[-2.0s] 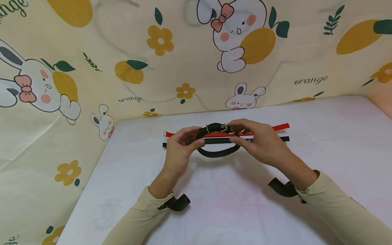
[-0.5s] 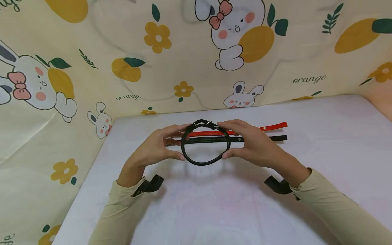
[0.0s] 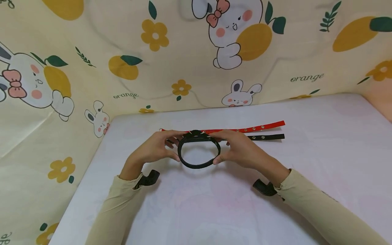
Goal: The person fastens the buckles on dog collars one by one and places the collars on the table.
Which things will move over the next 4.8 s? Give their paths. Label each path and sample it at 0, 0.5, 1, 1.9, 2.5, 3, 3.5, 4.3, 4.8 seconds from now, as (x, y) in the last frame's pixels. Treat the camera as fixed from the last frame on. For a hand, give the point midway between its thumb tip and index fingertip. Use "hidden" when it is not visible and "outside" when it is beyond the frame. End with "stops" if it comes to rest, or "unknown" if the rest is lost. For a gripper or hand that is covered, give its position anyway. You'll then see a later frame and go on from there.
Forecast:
black dog collar: (199, 150) (202, 157) stops
left hand: (188, 147) (191, 155) (193, 156) (183, 149) (162, 142) (166, 146) (167, 144) (165, 141) (165, 140)
right hand: (214, 149) (217, 155) (220, 156) (237, 139) (282, 135) (284, 140) (281, 140) (276, 128) (270, 123)

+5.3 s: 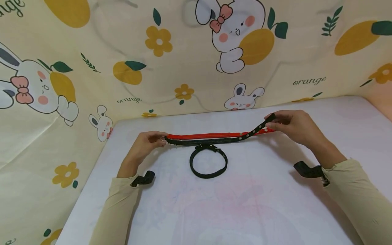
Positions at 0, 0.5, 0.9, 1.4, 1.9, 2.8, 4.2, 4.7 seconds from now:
black dog collar with silver eyelets: (223, 140) (223, 139) (223, 139) (223, 142) (223, 148) (220, 151) (224, 152) (225, 157)
left hand: (170, 139) (170, 135) (169, 124) (166, 118) (172, 119) (185, 127) (211, 145) (214, 148)
right hand: (269, 123) (269, 122) (272, 114) (270, 110) (267, 110) (251, 118) (228, 146) (224, 151)

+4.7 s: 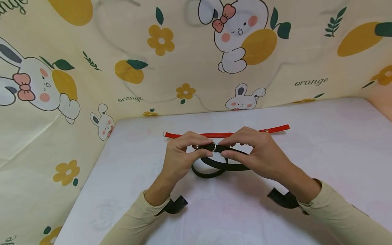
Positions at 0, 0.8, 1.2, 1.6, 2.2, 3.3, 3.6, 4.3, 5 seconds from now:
black dog collar with silver eyelets: (226, 157) (223, 153) (219, 145) (221, 147) (221, 150) (221, 155) (220, 152) (222, 146) (220, 150)
left hand: (215, 148) (211, 144) (202, 137) (207, 140) (212, 145) (217, 150) (217, 150) (210, 142) (208, 141)
right hand: (226, 151) (225, 152) (232, 143) (232, 143) (229, 148) (224, 153) (225, 150) (230, 143) (226, 141)

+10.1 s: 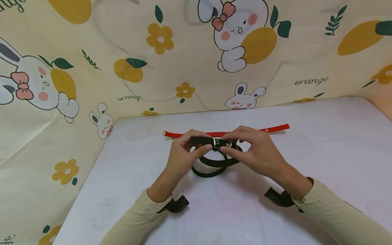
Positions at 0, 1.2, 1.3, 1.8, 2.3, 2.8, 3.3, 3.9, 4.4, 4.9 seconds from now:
left hand: (214, 141) (209, 138) (209, 138) (214, 140) (214, 139) (214, 138) (214, 137) (214, 138) (201, 124) (203, 131)
right hand: (224, 146) (225, 147) (225, 146) (225, 142) (229, 136) (228, 136) (227, 136) (226, 136) (226, 137) (225, 141)

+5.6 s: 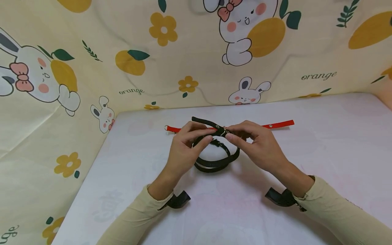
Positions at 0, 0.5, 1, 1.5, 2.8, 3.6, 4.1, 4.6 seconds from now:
black dog collar with silver eyelets: (217, 146) (217, 145) (218, 144) (219, 149) (216, 145) (215, 141) (215, 139) (216, 137)
left hand: (217, 135) (217, 135) (211, 129) (212, 133) (213, 141) (215, 138) (213, 137) (212, 137)
right hand: (229, 133) (230, 134) (230, 134) (229, 139) (228, 144) (229, 141) (231, 139) (235, 135)

